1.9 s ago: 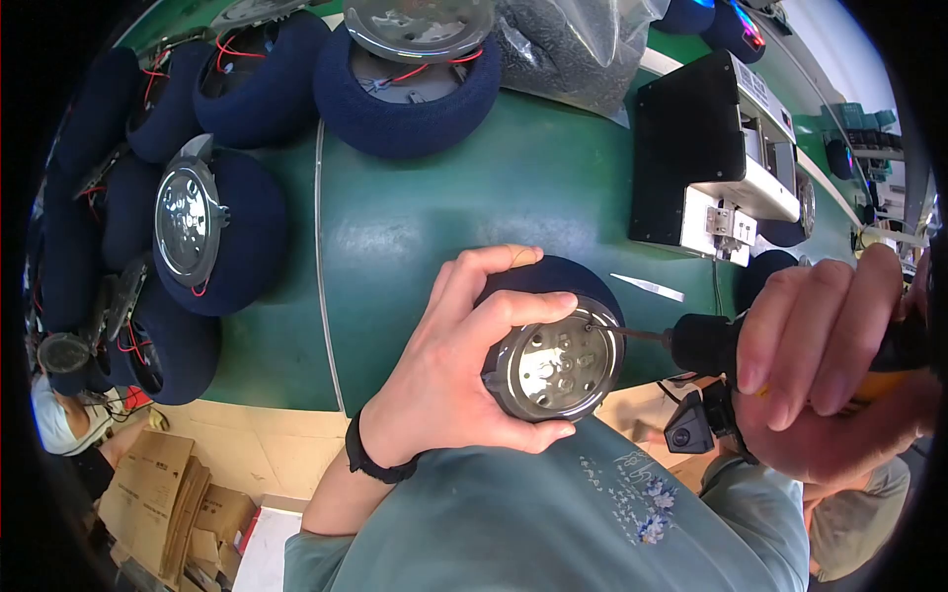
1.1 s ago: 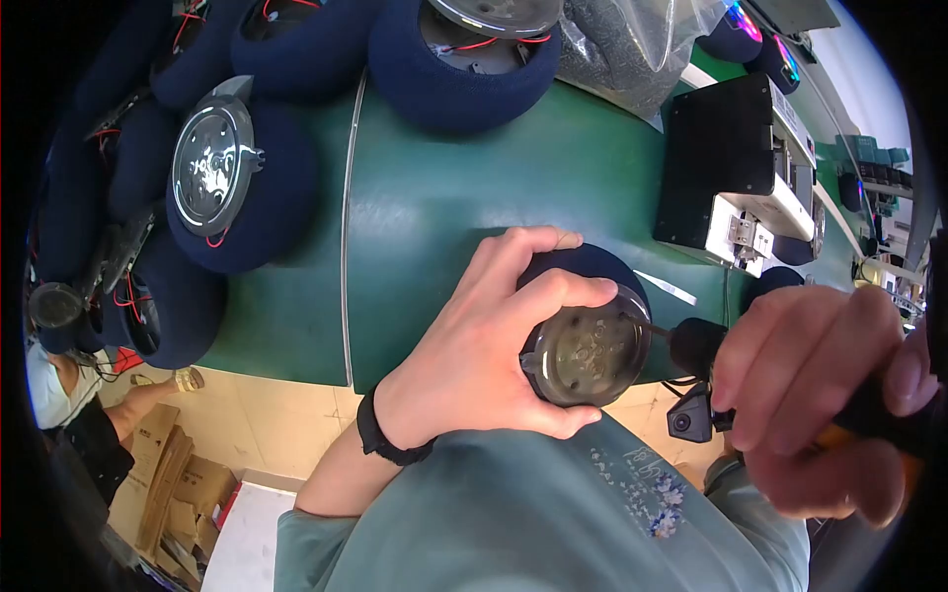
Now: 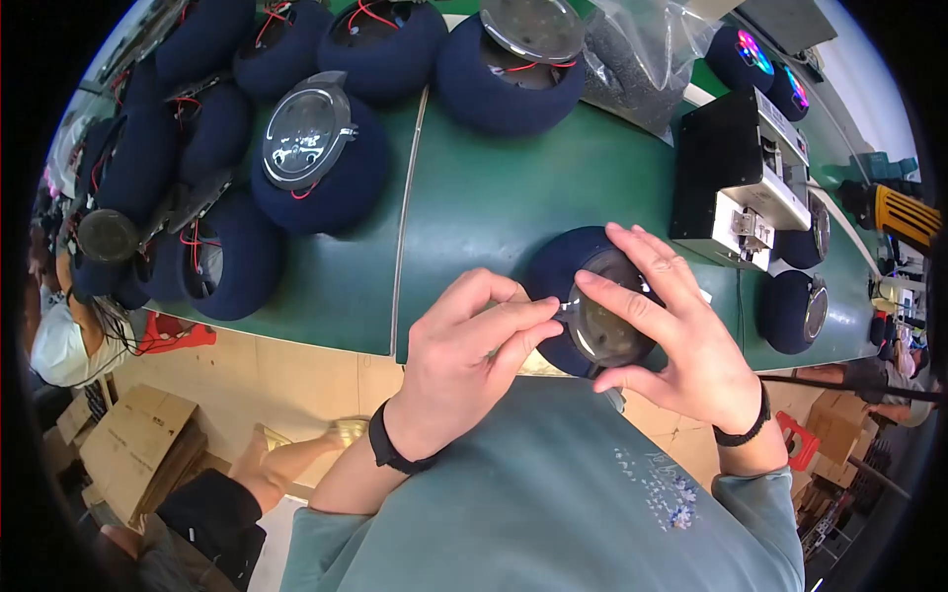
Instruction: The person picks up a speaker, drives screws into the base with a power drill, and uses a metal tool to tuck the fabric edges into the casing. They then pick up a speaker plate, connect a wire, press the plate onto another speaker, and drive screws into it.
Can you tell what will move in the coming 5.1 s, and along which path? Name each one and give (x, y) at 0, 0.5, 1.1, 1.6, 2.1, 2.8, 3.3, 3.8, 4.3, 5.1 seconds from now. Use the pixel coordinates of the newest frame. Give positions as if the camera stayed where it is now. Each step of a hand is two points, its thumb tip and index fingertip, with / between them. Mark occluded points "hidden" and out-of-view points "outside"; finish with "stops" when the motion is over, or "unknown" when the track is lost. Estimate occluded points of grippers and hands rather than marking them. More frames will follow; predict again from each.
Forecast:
navy fabric speaker with fitted plate: (592, 302) (590, 301) (603, 303) (610, 300) (618, 297) (613, 301) (616, 300) (616, 300) (615, 298) (625, 298)
yellow and black power drill: (895, 212) (895, 212) (895, 212) (895, 212) (879, 237) (859, 261) (875, 216) stops
left hand: (546, 331)/(550, 298) (556, 348)/(553, 302) (602, 399)/(607, 250) (605, 384)/(622, 261) (610, 370)/(636, 259) (598, 393)/(630, 254) (600, 380)/(629, 255) (605, 379)/(625, 257) (606, 382)/(626, 252) (619, 377)/(644, 263)
right hand: (596, 401)/(581, 283) (607, 388)/(580, 297) (618, 385)/(625, 251) (614, 398)/(644, 242) unknown

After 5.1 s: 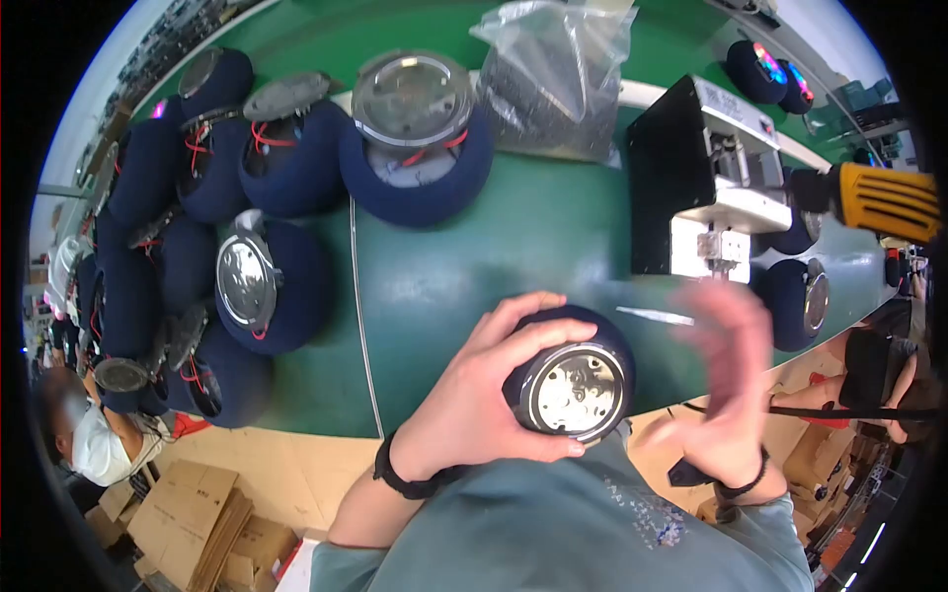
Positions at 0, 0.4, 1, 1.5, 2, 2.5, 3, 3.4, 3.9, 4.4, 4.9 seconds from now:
yellow and black power drill: (874, 200) (891, 289) (883, 276) (873, 251) (810, 416) (716, 500) (693, 520) (654, 516) (859, 419) (884, 264) (860, 291)
left hand: (573, 448)/(585, 333) (575, 447)/(588, 336) (574, 449)/(584, 335) (572, 446)/(583, 332) (569, 446)/(581, 336) (566, 444)/(580, 335) (565, 442)/(577, 332) (562, 443)/(576, 332) (564, 462)/(567, 335) (586, 443)/(583, 314) (589, 426)/(579, 315)

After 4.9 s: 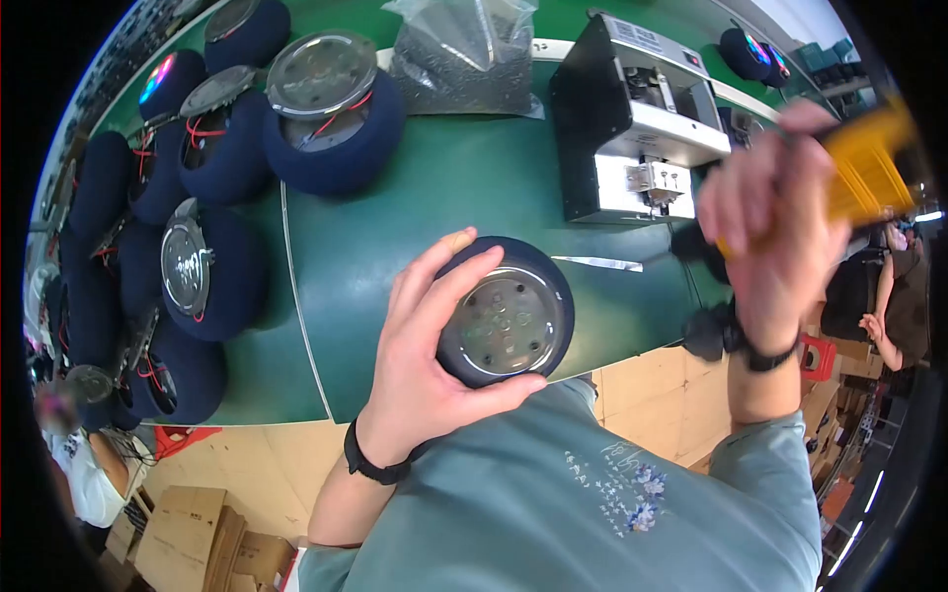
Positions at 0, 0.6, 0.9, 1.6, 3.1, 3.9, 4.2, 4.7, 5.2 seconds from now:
navy fabric speaker with fitted plate: (502, 312) (499, 312) (497, 314) (493, 326) (464, 334) (465, 337) (469, 339) (472, 331) (475, 332)
yellow and black power drill: (812, 185) (778, 385) (764, 413) (857, 200) (826, 71) stops
thin flat metal tool: (600, 262) (600, 262) (600, 262) (600, 262) (547, 381) (558, 392) (561, 390) (563, 388) (533, 373)
left hand: (529, 377)/(496, 255) (528, 378)/(491, 256) (528, 397)/(489, 257) (509, 394)/(495, 285) (487, 366)/(459, 262) (499, 381)/(466, 262) (495, 422)/(474, 269) (487, 402)/(473, 280) (488, 402)/(478, 282)
right hand: (826, 157)/(767, 106) (793, 579)/(882, 361) (791, 579)/(828, 324) unknown

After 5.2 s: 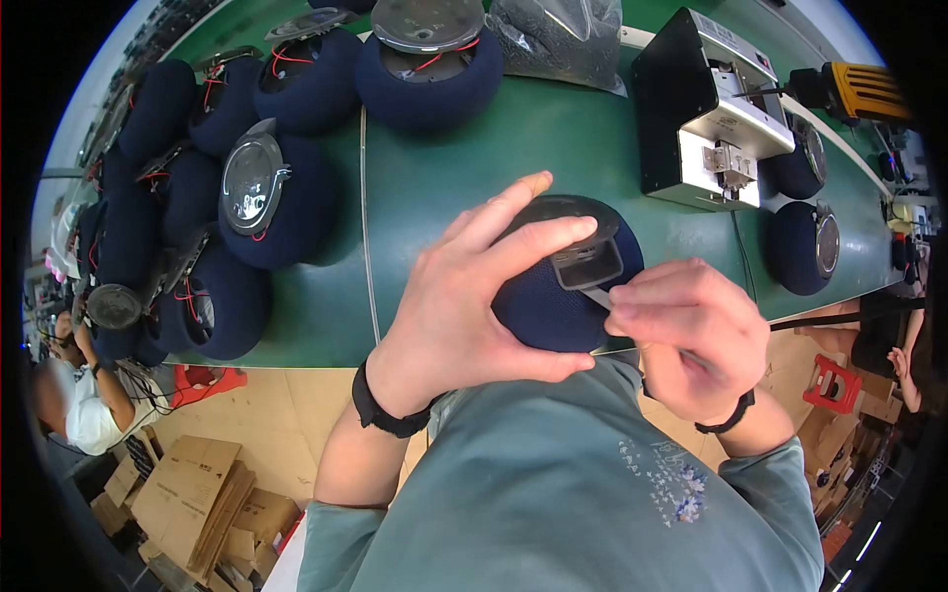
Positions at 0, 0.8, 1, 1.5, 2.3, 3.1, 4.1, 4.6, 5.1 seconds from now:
navy fabric speaker with fitted plate: (567, 274) (576, 279) (570, 266) (550, 254) (557, 254) (550, 253) (557, 283) (559, 285) (563, 273)
yellow and black power drill: (856, 92) (856, 92) (856, 92) (856, 92) (856, 92) (856, 92) (856, 92) hidden (871, 313)
thin flat metal tool: (630, 314) (697, 374) (714, 390) (692, 305) (664, 234) stops
navy fabric speaker with fitted plate: outside outside outside outside outside outside (850, 181) (839, 174) (824, 165)
left hand: (567, 352)/(580, 221) (577, 356)/(600, 235) (568, 352)/(588, 223) (560, 320)/(561, 219) (564, 322)/(523, 185) (568, 327)/(534, 192) (561, 345)/(524, 210) (569, 350)/(542, 221) (576, 344)/(553, 217)
right hand: (622, 334)/(622, 314) (634, 324)/(626, 319) (687, 406)/(714, 428) (584, 300)/(588, 183) unknown

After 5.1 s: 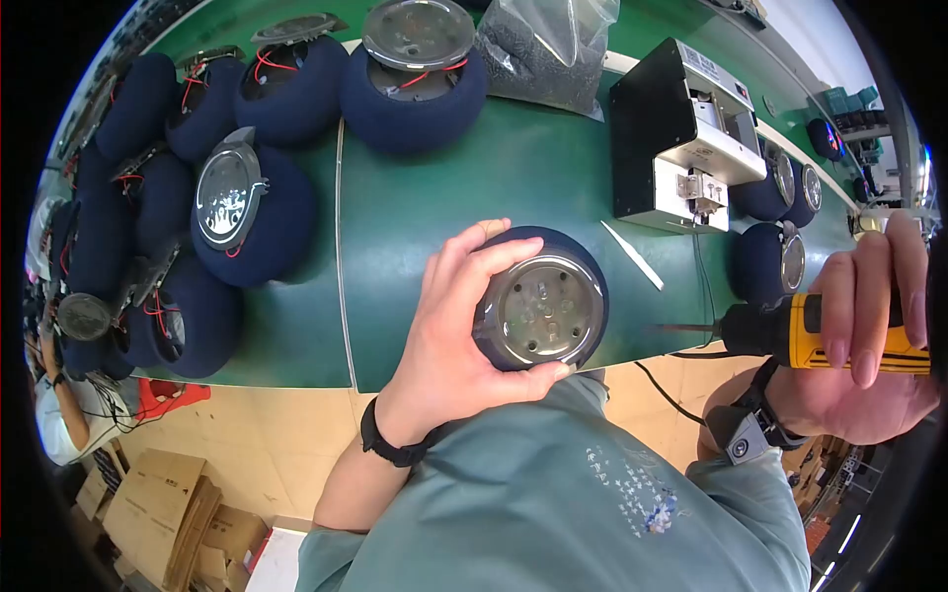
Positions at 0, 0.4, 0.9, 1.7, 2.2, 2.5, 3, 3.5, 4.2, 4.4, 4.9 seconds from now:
navy fabric speaker with fitted plate: (541, 299) (546, 297) (549, 297) (562, 293) (549, 299) (545, 301) (549, 300) (565, 298) (579, 294) (579, 295) (546, 289)
yellow and black power drill: (837, 333) (811, 372) (794, 367) (759, 393) (875, 212) (854, 201) (834, 155) (800, 369) (765, 412) (776, 414) (860, 108)
left hand: (551, 366)/(533, 245) (552, 363)/(541, 243) (549, 362)/(533, 244) (550, 362)/(533, 246) (573, 382)/(561, 236) (573, 393)/(554, 234) (558, 390)/(580, 300) (549, 383)/(572, 307) (547, 374)/(563, 314) (546, 374)/(566, 316) (508, 351)/(494, 302)

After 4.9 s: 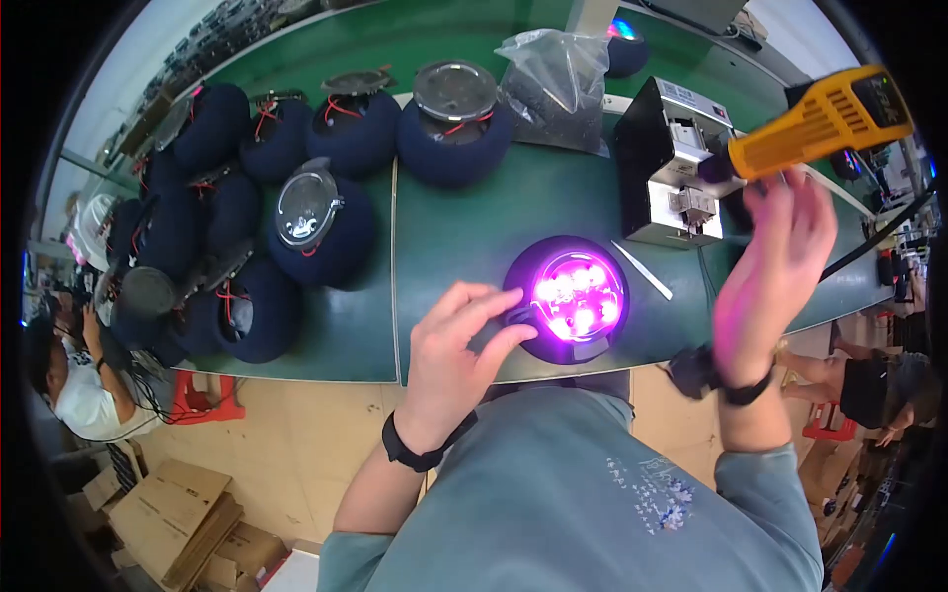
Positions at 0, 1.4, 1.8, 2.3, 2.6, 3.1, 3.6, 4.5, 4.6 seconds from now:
navy fabric speaker with fitted plate: (566, 299) (478, 33) (478, 33) (478, 33) (478, 33) (478, 33) (478, 33) (478, 33) hidden
open navy speaker shell: (453, 139) (454, 134) (499, 246) (548, 297) (548, 297) (548, 297) (552, 300) (513, 344) (509, 345)
round gray speaker plate: (455, 90) (455, 90) (500, 186) (594, 291) (578, 350) (568, 326) (578, 319) (566, 298) (560, 299)
left hand: (530, 334)/(517, 291) (460, 189)/(449, 145) (480, 317)/(468, 276) (534, 396)/(517, 333) (565, 370)/(525, 294) (540, 372)/(523, 252) (577, 305)/(594, 196) (521, 423)/(520, 359) (508, 421)/(504, 362)
right hand: (775, 184)/(792, 170) outside (631, 329)/(658, 242) (604, 270)/(612, 235) (598, 388)/(632, 366) (587, 371)/(597, 346) (603, 368)/(611, 287) (586, 355)/(593, 267) (582, 359)/(585, 278)

